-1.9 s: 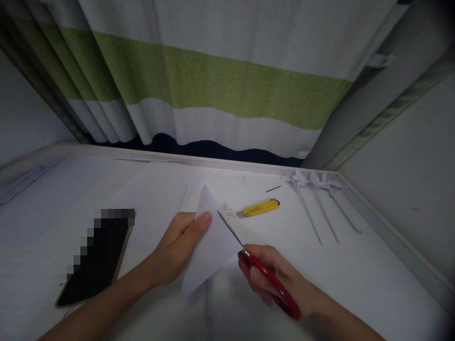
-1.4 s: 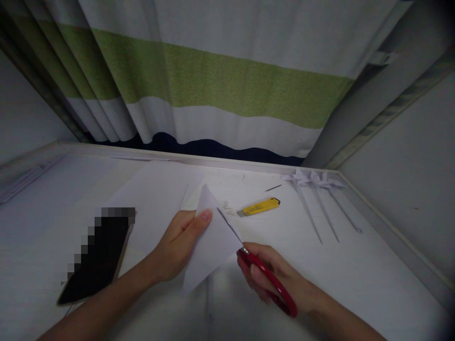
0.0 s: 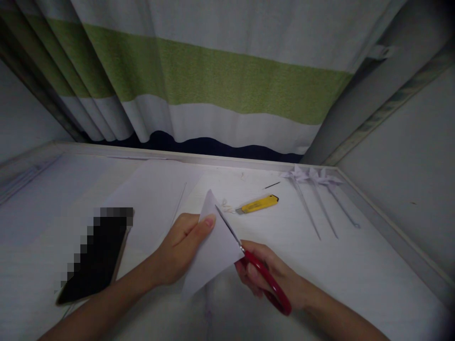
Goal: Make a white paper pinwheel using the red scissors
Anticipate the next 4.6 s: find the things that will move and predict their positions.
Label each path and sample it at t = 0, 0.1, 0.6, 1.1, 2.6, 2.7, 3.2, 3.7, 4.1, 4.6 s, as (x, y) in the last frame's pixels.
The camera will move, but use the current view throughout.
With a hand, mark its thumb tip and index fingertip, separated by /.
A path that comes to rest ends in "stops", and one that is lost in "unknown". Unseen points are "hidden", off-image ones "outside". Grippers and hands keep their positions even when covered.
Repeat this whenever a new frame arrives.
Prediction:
white paper square: (214, 245) (213, 245) (213, 247) (217, 251) (211, 254) (211, 253) (214, 257) (214, 254) (215, 257) (215, 257)
left hand: (215, 219)/(209, 248) (215, 219)/(208, 248) (215, 219)/(207, 249) (218, 223)/(211, 254) (207, 211)/(197, 239) (209, 212)/(196, 239) (209, 216)/(196, 241) (210, 215)/(198, 241) (210, 217)/(198, 242) (211, 221)/(199, 245)
right hand: (245, 266)/(241, 276) (245, 266)/(242, 278) (244, 264)/(243, 280) (243, 271)/(238, 274) (238, 270)/(237, 281) (237, 272)/(237, 280) (240, 273)/(241, 280) (240, 270)/(238, 282) (233, 276)/(237, 277) (237, 271)/(238, 282)

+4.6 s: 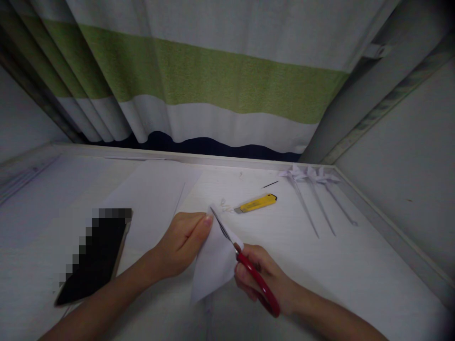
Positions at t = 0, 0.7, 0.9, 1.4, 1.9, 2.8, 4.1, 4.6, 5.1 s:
red-handled scissors: (245, 261) (243, 261) (244, 249) (266, 238) (258, 241) (254, 251) stops
white paper square: (213, 256) (213, 263) (212, 266) (184, 245) (185, 254) (233, 217) (227, 225) (229, 220) (232, 223)
left hand: (209, 220)/(197, 244) (213, 223)/(201, 246) (214, 224)/(202, 247) (198, 212)/(186, 228) (196, 215)/(195, 226) (224, 216)/(228, 222) (224, 217)/(229, 216) (224, 221)/(229, 204) (229, 229)/(230, 203)
right hand: (235, 269)/(236, 279) (237, 270)/(237, 276) (241, 250)/(238, 261) (268, 242)/(268, 237) (259, 248)/(261, 237) (243, 217)/(244, 201) (240, 238)/(227, 227) (243, 233)/(235, 209) (234, 226)/(232, 217)

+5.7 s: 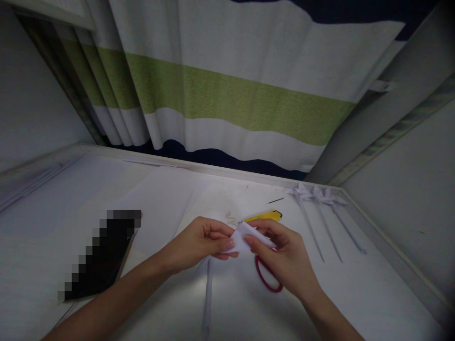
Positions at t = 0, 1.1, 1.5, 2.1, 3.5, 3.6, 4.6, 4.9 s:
white paper square: (245, 239) (246, 254) (245, 254) (246, 257) (235, 243) (235, 244) (230, 233) (219, 224)
left hand: (238, 247)/(243, 241) (239, 258)/(245, 261) (238, 258)/(246, 254) (238, 264)/(244, 261) (232, 244)/(234, 245) (231, 244)/(234, 245) (230, 227)/(232, 234) (217, 213)/(214, 223)
right hand: (247, 239)/(246, 230) (246, 235)/(246, 244) (242, 239)/(247, 248) (243, 245)/(247, 251) (239, 235)/(247, 246) (240, 234)/(247, 246) (249, 245)/(248, 241) (272, 267)/(271, 263)

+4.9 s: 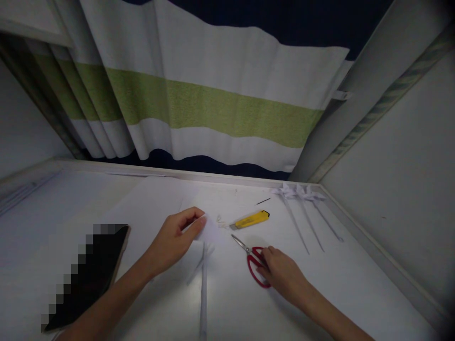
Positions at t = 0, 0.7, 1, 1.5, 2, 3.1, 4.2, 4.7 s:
red-handled scissors: (252, 256) (249, 247) (249, 257) (248, 259) (247, 260) (253, 261) (253, 235) (255, 230)
white paper square: (208, 230) (209, 249) (205, 249) (206, 252) (208, 253) (199, 209) (227, 239) (227, 232)
left hand: (207, 220)/(204, 230) (211, 236)/(211, 245) (208, 236)/(208, 242) (212, 238)/(212, 245) (212, 238)/(212, 246) (190, 211)/(198, 197) (220, 244)/(226, 227) (221, 251)/(227, 222)
right hand: (263, 266)/(262, 261) (247, 265)/(242, 242) (246, 268)/(244, 260) (244, 269)/(243, 265) (246, 269)/(242, 267) (255, 266)/(255, 255) (238, 234)/(249, 225) (241, 231)/(252, 224)

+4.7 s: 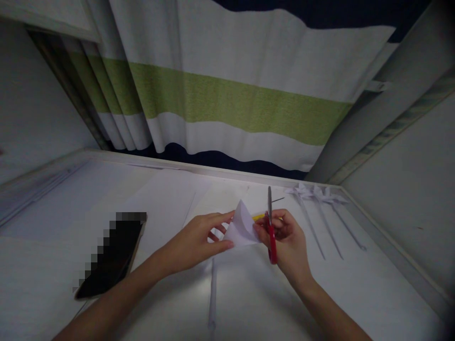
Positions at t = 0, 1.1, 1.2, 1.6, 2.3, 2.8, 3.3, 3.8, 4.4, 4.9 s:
red-handled scissors: (271, 228) (254, 238) (258, 235) (261, 230) (265, 235) (264, 232) (260, 235) (263, 229) (261, 232) (256, 249)
white paper square: (241, 227) (235, 231) (235, 229) (232, 240) (228, 234) (226, 228) (231, 214) (229, 220) (227, 223) (203, 201)
left hand: (234, 246)/(241, 218) (236, 233)/(233, 208) (233, 225)/(233, 207) (220, 233)/(235, 219) (222, 213)/(223, 209) (218, 204)/(214, 198) (226, 210)/(233, 218) (229, 218)/(221, 233) (229, 222)/(230, 225) (204, 203)/(201, 204)
right hand: (255, 228)/(267, 222) (244, 240)/(253, 230) (243, 237)/(255, 228) (246, 233)/(258, 223) (251, 253)/(260, 233) (248, 241)/(258, 228) (242, 243)/(259, 227) (245, 239)/(252, 229) (243, 242)/(252, 230) (246, 262)/(246, 251)

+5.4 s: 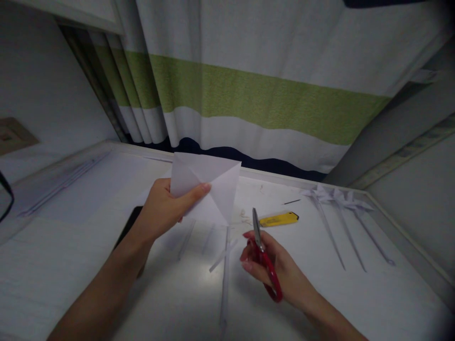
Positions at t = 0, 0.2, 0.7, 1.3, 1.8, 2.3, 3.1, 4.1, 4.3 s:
red-handled scissors: (264, 255) (242, 250) (242, 250) (254, 251) (257, 264) (260, 265) (261, 267) (293, 284) (290, 310)
white paper square: (207, 188) (204, 186) (198, 181) (202, 184) (210, 191) (217, 196) (217, 198) (210, 188) (215, 199)
left hand: (210, 189)/(198, 201) (208, 187)/(197, 195) (204, 182)/(195, 189) (205, 188)/(196, 193) (213, 192)/(206, 200) (220, 196)/(212, 209) (222, 198)/(210, 215) (216, 195)/(206, 200) (217, 198)/(207, 205)
right hand: (244, 270)/(247, 242) (242, 265)/(252, 246) (239, 256)/(236, 253) (255, 271)/(241, 257) (254, 270)/(241, 278) (258, 270)/(244, 280) (260, 273)/(247, 284) (285, 291)/(262, 286) (283, 310)/(257, 300)

